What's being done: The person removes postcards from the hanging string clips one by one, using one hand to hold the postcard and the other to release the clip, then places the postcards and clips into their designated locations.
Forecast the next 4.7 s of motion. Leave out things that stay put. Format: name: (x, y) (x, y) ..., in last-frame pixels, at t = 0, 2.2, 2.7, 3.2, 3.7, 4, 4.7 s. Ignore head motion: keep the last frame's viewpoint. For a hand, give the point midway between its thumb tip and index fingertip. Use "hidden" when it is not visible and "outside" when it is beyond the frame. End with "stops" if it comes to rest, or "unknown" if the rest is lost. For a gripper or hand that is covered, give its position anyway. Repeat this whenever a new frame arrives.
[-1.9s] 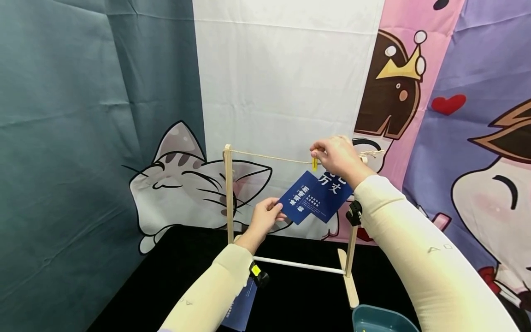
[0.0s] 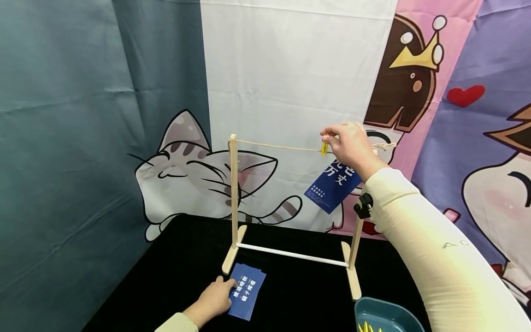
left hand: (229, 297) (231, 295) (231, 299) (242, 275) (299, 203) (308, 189) (310, 194)

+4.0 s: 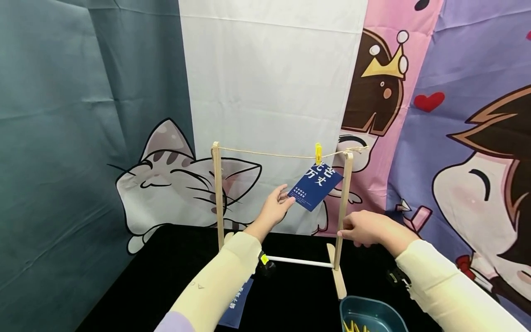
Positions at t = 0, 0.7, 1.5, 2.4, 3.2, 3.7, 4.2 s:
blue postcard with four large white characters: (315, 186) (314, 187) (312, 190) (285, 201) (246, 257) (231, 285) hidden
yellow clothespin: (319, 154) (319, 154) (318, 153) (323, 139) (370, 192) (377, 243) hidden
left hand: (291, 192) (293, 197) (290, 200) (265, 211) (231, 264) (218, 295) unknown
right hand: (343, 239) (321, 138) (318, 141) (325, 128) (370, 186) (377, 237) unknown

